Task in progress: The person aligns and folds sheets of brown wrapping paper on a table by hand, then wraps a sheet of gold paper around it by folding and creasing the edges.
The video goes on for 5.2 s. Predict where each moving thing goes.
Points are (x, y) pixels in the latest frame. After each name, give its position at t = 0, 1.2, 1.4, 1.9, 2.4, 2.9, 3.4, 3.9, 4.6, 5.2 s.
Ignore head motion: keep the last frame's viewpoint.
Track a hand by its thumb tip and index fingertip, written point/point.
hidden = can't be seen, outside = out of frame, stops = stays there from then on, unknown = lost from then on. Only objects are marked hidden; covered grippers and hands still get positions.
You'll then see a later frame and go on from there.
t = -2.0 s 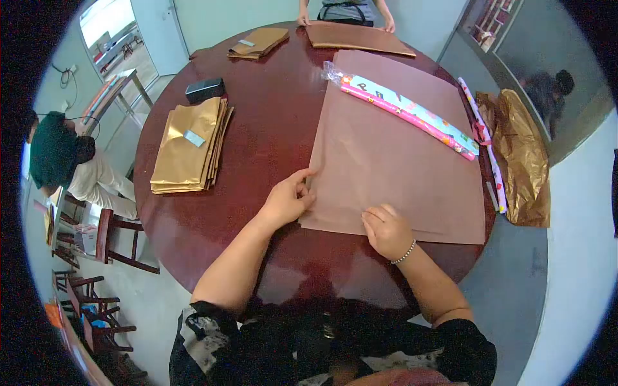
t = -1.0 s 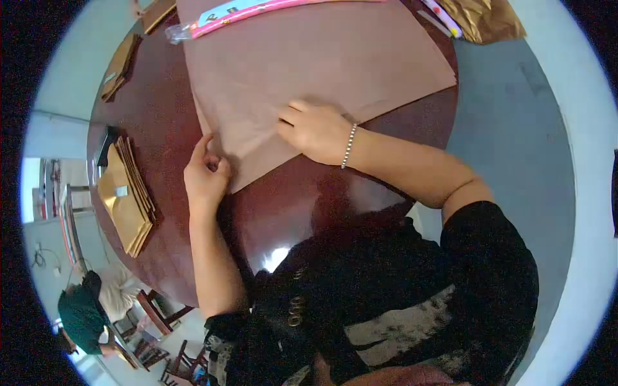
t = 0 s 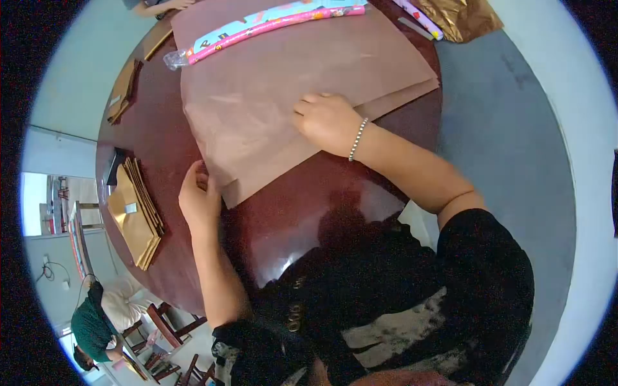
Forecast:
brown wrapping paper sheets: (295, 72) (255, 67) (253, 68) (256, 72) (295, 85) (304, 70) (296, 62) (316, 62) (310, 62) (285, 72)
bundle of pink and blue gift wrap rolls: (270, 21) (266, 22) (264, 22) (268, 28) (274, 29) (285, 30) (282, 28) (286, 27) (285, 29) (283, 32)
left hand: (213, 173)/(200, 160) (292, 150)/(283, 119) (295, 153)/(290, 125) (302, 155)/(294, 132) (300, 154)/(299, 130) (301, 152)/(298, 130) (303, 154)/(302, 131) (308, 152)/(306, 130) (306, 155)/(309, 131) (329, 173)/(303, 145)
right hand: (306, 128)/(305, 126) (279, 30)/(265, 3) (280, 32)/(263, 11) (289, 37)/(266, 16) (327, 58)/(312, 34) (346, 108)/(336, 78) (299, 36)/(288, 6) (301, 42)/(285, 17) (304, 42)/(289, 17) (295, 46)/(293, 21)

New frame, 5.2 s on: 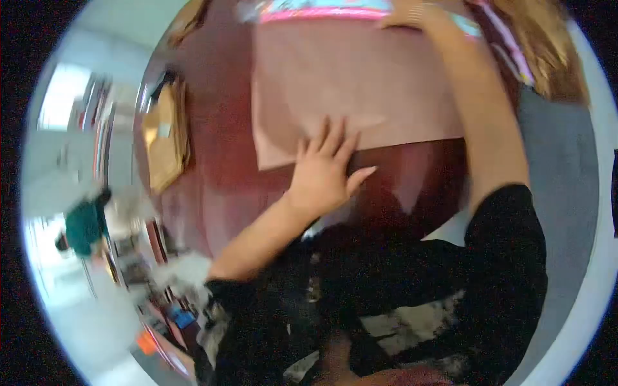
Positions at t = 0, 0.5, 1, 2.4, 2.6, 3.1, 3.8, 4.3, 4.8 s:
brown wrapping paper sheets: (362, 53) (320, 80) (309, 68) (274, 107) (268, 107) (274, 98) (272, 79) (271, 103) (277, 103)
bundle of pink and blue gift wrap rolls: (372, 10) (357, 4) stops
left hand: (368, 170)/(354, 132) (320, 172)/(307, 154) (300, 121)/(276, 99) (247, 123)/(251, 123) (242, 124)/(246, 124) (255, 126)/(253, 129) (252, 127)/(251, 128) (247, 120)/(251, 125) (253, 122)/(255, 125)
right hand: (380, 29)/(385, 2) (319, 143)/(299, 119) (308, 158)/(299, 141) (266, 157)/(264, 151) (258, 157)/(256, 154) (267, 155)/(262, 155) (267, 151)/(260, 147) (265, 169)/(254, 157) (265, 158)/(259, 153)

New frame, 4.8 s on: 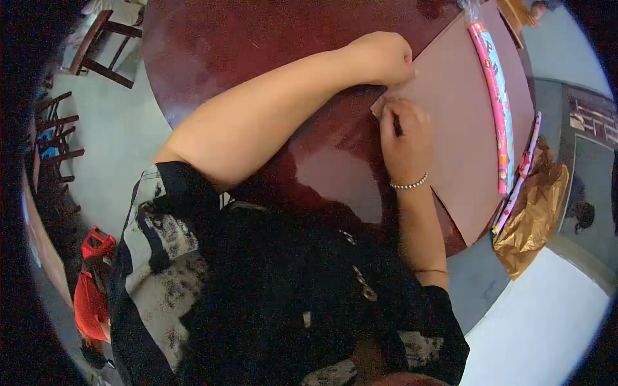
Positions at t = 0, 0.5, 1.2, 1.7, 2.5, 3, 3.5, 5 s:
brown wrapping paper sheets: (464, 120) (469, 120) (469, 121) (472, 122) (487, 127) (491, 133) (493, 146) (494, 142)
left hand: (409, 75)/(398, 73) (425, 90)/(416, 89) (427, 85)/(416, 87) (426, 86)/(416, 89) (428, 92)/(438, 83) (428, 104)/(441, 91) (434, 108)/(445, 103) (414, 108)/(420, 104)
right hand: (384, 111)/(391, 105) (389, 112)/(397, 107) (399, 106)/(400, 103) (392, 112)/(396, 108) (449, 106)/(437, 96) (444, 110)/(436, 103) (439, 110)/(432, 104) (432, 119)/(436, 112)

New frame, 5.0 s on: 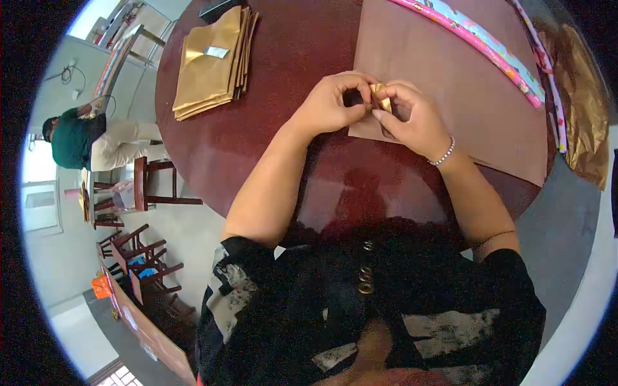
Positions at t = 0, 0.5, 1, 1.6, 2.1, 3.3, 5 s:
brown wrapping paper sheets: (452, 71) (437, 70) (422, 74) (420, 78) (420, 77) (433, 60) (455, 72)
left hand: (365, 109)/(365, 102) (350, 92)/(347, 85) (353, 82)/(348, 79) (355, 83)/(354, 82) (355, 81)/(352, 81) (365, 95)/(367, 101) (372, 94)/(358, 79)
right hand: (383, 105)/(381, 97) (374, 116)/(376, 108) (381, 115)/(381, 108) (367, 131)/(366, 120) (369, 117)/(373, 111) (383, 124)/(369, 102) (456, 375)/(373, 326)

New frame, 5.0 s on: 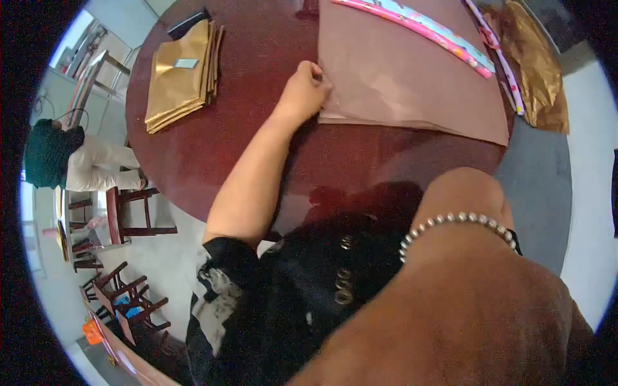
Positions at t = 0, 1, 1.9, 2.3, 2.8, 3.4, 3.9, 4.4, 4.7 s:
brown wrapping paper sheets: (404, 53) (416, 64) (419, 60) (430, 64) (439, 68) stops
left hand: (331, 83)/(317, 73) (327, 84)/(319, 75) (327, 74)/(320, 65) (333, 76)/(323, 60) (330, 79)/(322, 64) (331, 81)/(325, 67) stops
right hand: (494, 243)/(382, 214) (317, 253)/(251, 193) (413, 120)/(387, 120) (483, 109)/(473, 102) (505, 139)/(508, 136) (505, 135)/(507, 136) (506, 134)/(509, 134) (505, 133)/(507, 134) (504, 133)/(504, 139)

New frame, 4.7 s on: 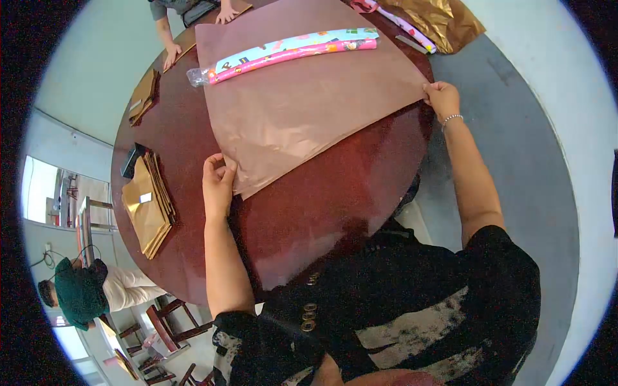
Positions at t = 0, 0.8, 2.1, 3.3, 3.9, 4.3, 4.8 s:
brown wrapping paper sheets: (304, 85) (294, 87) (243, 101) (243, 102) (240, 107) (234, 110) (229, 107)
bundle of pink and blue gift wrap rolls: (291, 47) (291, 47) (274, 50) (299, 100) (260, 49) (257, 39) (225, 60)
left hand: (233, 164)/(224, 157) (234, 168)/(223, 158) (243, 183)/(224, 168) stops
right hand: (422, 87)/(426, 92) (421, 79)/(429, 77) (290, 58)/(276, 42) (336, 102)/(298, 81) (281, 52)/(258, 45) (272, 40)/(254, 35) (232, 134)/(222, 120)

